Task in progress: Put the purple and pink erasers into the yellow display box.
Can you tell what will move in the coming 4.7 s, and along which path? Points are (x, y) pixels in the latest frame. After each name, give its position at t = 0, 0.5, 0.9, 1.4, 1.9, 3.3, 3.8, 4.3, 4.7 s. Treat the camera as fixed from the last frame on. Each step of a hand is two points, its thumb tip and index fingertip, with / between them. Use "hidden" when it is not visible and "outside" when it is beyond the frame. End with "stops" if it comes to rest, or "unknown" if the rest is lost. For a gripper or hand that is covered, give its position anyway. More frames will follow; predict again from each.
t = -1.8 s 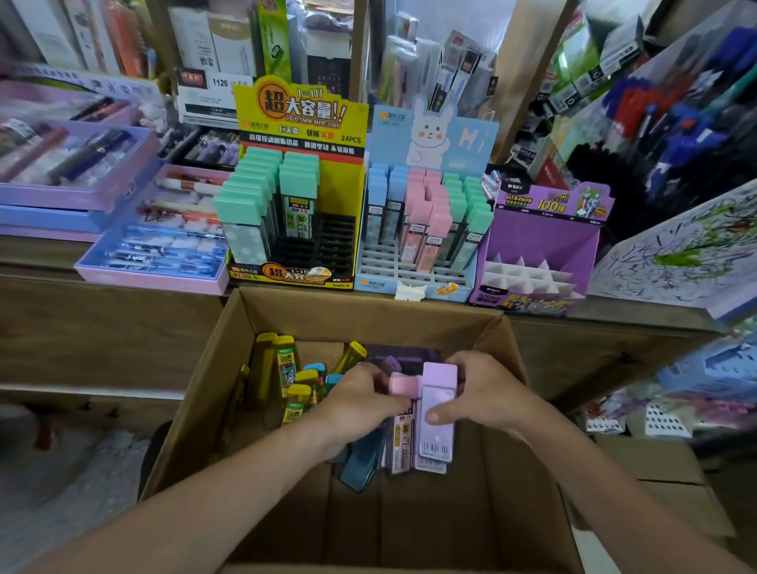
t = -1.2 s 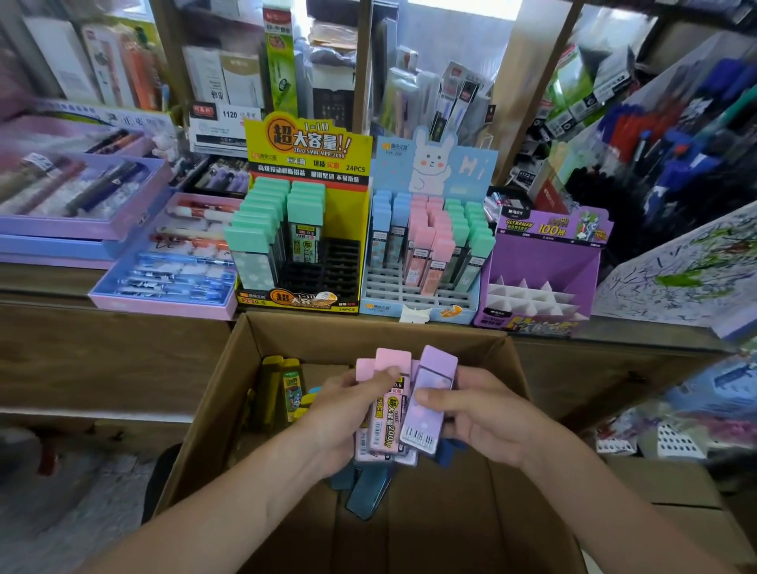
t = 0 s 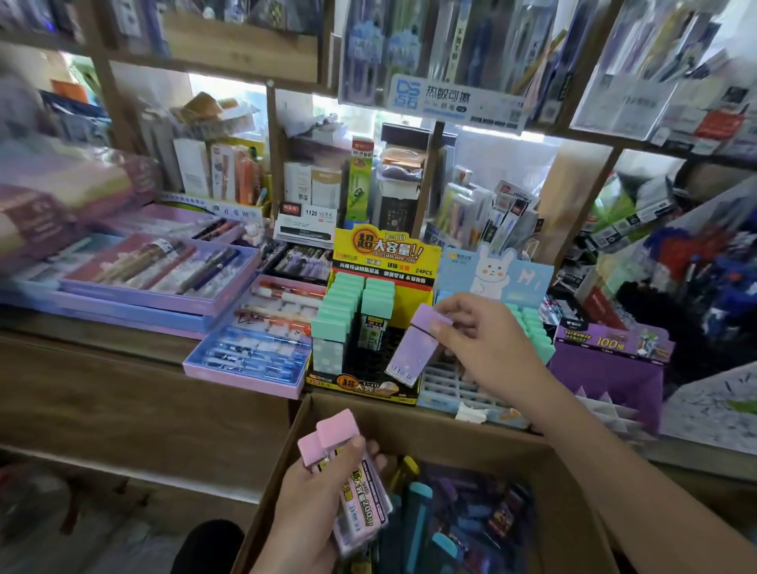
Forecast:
purple eraser case: (416, 344) (409, 312) (410, 307) (410, 311) (405, 311) (412, 292) stops
purple eraser case: (381, 491) hidden hidden hidden hidden (411, 329) (410, 324) (408, 320) (407, 317)
pink eraser case: (328, 488) (323, 470) (317, 465) (317, 466) (319, 466) (314, 461) (317, 461) stops
right hand: (430, 324)/(429, 319) (429, 288)/(416, 285) (428, 281)/(418, 283) (429, 287)/(419, 290) (416, 300)/(402, 299) (430, 302)/(427, 300) unknown

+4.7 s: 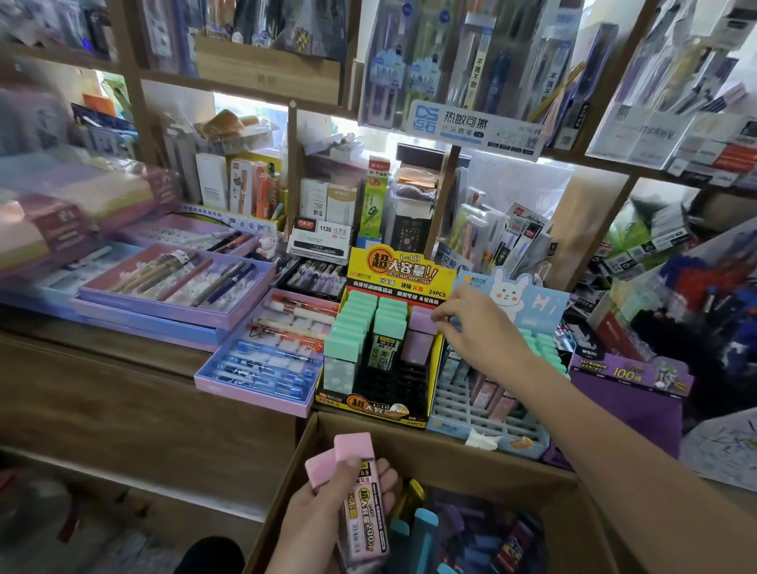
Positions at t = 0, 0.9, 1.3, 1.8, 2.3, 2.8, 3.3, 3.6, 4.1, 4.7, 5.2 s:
pink eraser case: (362, 496) (376, 481) (402, 357) (383, 352) (381, 350) (411, 346) stops
pink eraser case: (330, 485) (346, 518) (350, 516) (351, 514) (353, 512) (353, 512) (356, 494) (374, 421) (392, 341) (381, 355) (384, 357)
left hand: (366, 465)/(377, 478) (366, 455)/(379, 473) (346, 467)/(368, 482) (347, 478)/(370, 496) (347, 473)/(361, 478) (354, 474)/(362, 478) (369, 458)/(372, 450) (391, 401)/(398, 390) (407, 323)/(407, 318) (389, 343)/(393, 337) (397, 341)/(402, 328)
right hand: (438, 318)/(433, 315) (385, 437)/(384, 417) (423, 340)/(423, 326) (400, 339)/(395, 330) (397, 338)/(391, 322) (439, 434)/(430, 419) (468, 534)/(468, 526) (472, 546)/(472, 532) (478, 544)/(476, 534) stops

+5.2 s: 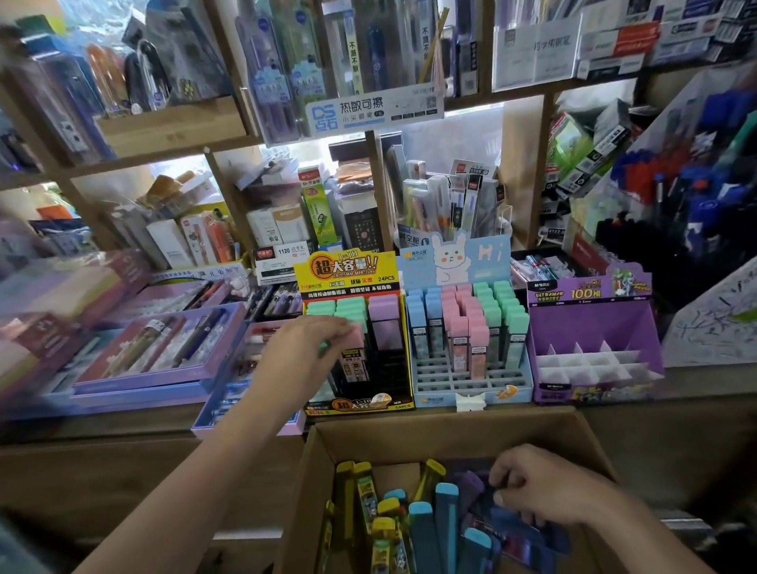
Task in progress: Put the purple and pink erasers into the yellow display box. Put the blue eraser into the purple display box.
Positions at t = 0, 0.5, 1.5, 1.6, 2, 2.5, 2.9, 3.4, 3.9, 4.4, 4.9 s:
dark blue eraser case: hidden hidden hidden hidden hidden hidden hidden (449, 495) (470, 469) (517, 411) (567, 327)
teal blue eraser case: (474, 553) (474, 553) outside outside outside (445, 571) (442, 544) (442, 528) (442, 500) (448, 455) (445, 465)
teal blue eraser case: (447, 527) (447, 527) (448, 528) (448, 527) (440, 512) (430, 529) (430, 502) (439, 451) (435, 444) (436, 397) (442, 401)
teal blue eraser case: (423, 538) (423, 538) (423, 556) (427, 556) (436, 552) (428, 563) (425, 549) (423, 538) (428, 522) (431, 457) (427, 440)
left hand: (351, 338)/(355, 324) (339, 353)/(350, 324) outside/(415, 520) outside/(415, 515) (447, 564)/(421, 513) (445, 571)/(439, 531) (446, 519)/(432, 501) (451, 503)/(440, 475) (455, 485)/(445, 457) (457, 433)/(455, 421) (451, 440)/(470, 442)
right hand: (494, 496)/(492, 486) (494, 495)/(490, 486) outside/(464, 528) (462, 573)/(461, 521) (452, 564)/(460, 508) (435, 550)/(431, 528) (432, 513)/(427, 501) (448, 488)/(448, 466) (468, 459)/(465, 439) (528, 399)/(527, 395) (583, 326)/(582, 317)

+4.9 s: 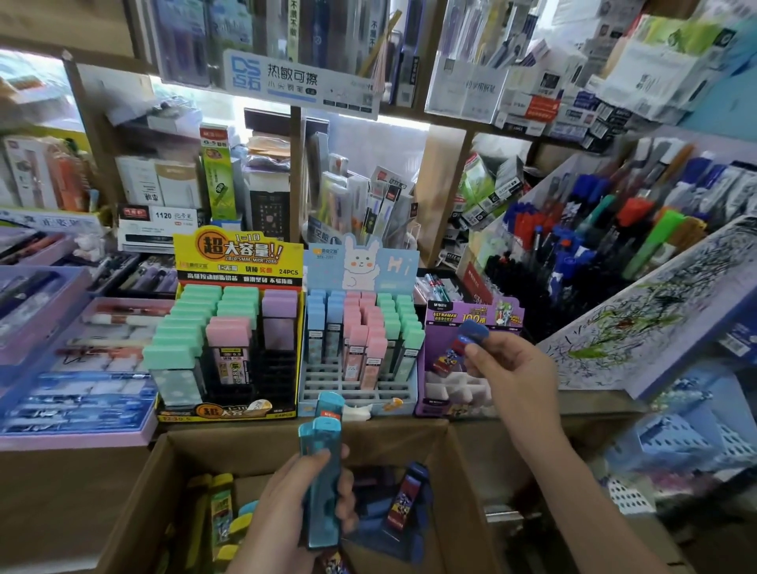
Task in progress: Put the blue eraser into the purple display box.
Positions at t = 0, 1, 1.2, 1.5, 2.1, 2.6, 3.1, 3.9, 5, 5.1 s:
dark blue eraser case: (459, 349) (435, 346) stops
teal blue eraser case: (322, 483) (323, 483) (323, 481) (321, 483) (327, 475) (333, 472) (334, 471) (434, 374) (453, 350) (453, 351)
teal blue eraser case: (329, 412) (330, 415) (330, 415) (332, 415) (325, 423) (331, 431) (313, 442) (312, 450) (317, 453) (317, 454)
teal blue eraser case: (306, 456) (309, 452) (309, 450) (308, 448) (306, 452) (316, 495) (293, 451) (302, 487) stops
left hand: (333, 456)/(352, 457) (342, 474)/(355, 464) (336, 473)/(353, 465) (324, 466)/(354, 467) (331, 449)/(351, 447) (323, 451)/(359, 465) (349, 470)/(349, 443) (317, 445)/(338, 457) (324, 449)/(342, 457) (323, 449)/(343, 457)
right hand: (469, 348)/(470, 341) (440, 349)/(445, 369) (440, 350)/(451, 374) (438, 351)/(451, 377) (443, 354)/(447, 377) (357, 435)/(355, 431) (366, 425)/(349, 440) (451, 372)/(445, 363) (467, 349)/(467, 366) (465, 349)/(467, 366)

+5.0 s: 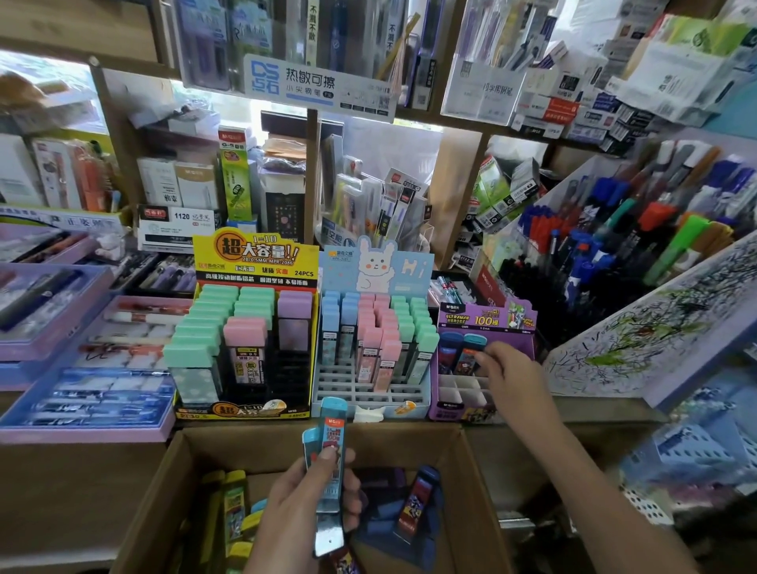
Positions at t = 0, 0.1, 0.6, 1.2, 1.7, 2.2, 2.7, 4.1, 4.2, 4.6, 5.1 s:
teal blue eraser case: (331, 454) (331, 455) (343, 456) (360, 452) (493, 354) (475, 358) (473, 352) stops
teal blue eraser case: (319, 490) (321, 491) (327, 492) (329, 495) (323, 496) (321, 496) (321, 496) (466, 387) (483, 371) (488, 353) (471, 362)
left hand: (339, 451)/(355, 459) (337, 451)/(357, 459) (348, 456)/(356, 454) (347, 452)/(362, 451) (330, 454)/(354, 472) (328, 453)/(350, 471) (327, 455)/(353, 473) (363, 553)/(355, 544) (362, 551)/(357, 545) (368, 539)/(362, 531) (367, 549)/(358, 540)
right hand: (481, 353)/(481, 370) (479, 353)/(481, 370) (478, 358)/(480, 373) (367, 442)/(371, 449) (500, 362)/(500, 359) (479, 365)/(478, 370) (476, 367)/(474, 375) (488, 375)/(478, 370) (506, 360)/(498, 354) (513, 340)/(509, 328) (487, 359)/(487, 359)

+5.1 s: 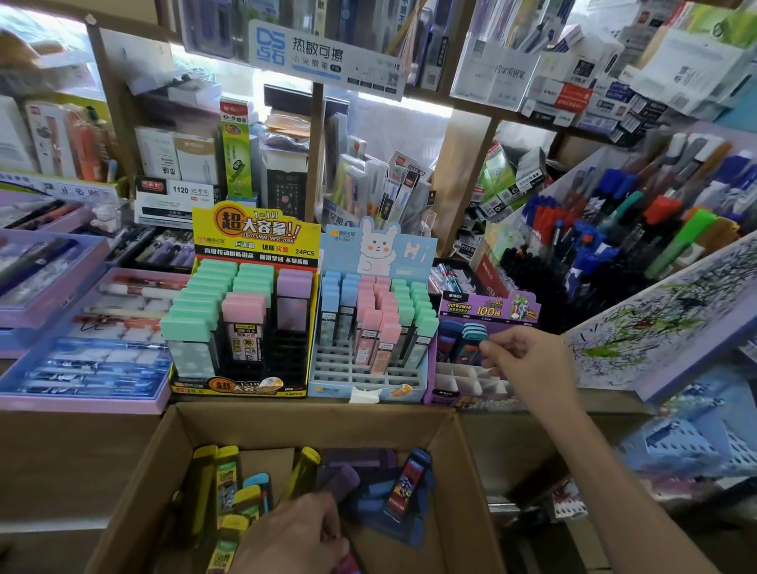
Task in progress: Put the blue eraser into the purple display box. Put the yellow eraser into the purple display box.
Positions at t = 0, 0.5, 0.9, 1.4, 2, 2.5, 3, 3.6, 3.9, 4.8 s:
bunch of yellow eraser cases: (226, 501) (226, 501) (226, 501) (223, 539) (231, 534) (232, 530) (234, 532) (237, 532) (236, 535) (294, 504)
left hand: (359, 525)/(350, 517) (351, 529)/(340, 520) (257, 552)/(255, 519) (228, 573)/(216, 536) (224, 521)/(209, 493) (235, 521)/(208, 488) (208, 522)/(207, 483) (227, 527)/(238, 517) (237, 526)/(245, 513) (289, 480)/(304, 466)
right hand: (485, 346)/(485, 346) (428, 402)/(425, 400) (335, 507)/(336, 473) (271, 541)/(272, 480) (278, 528)/(277, 489) (265, 539)/(269, 478) (261, 552)/(269, 484) (255, 556)/(257, 511) (240, 528)/(243, 507) (313, 492)/(296, 475)

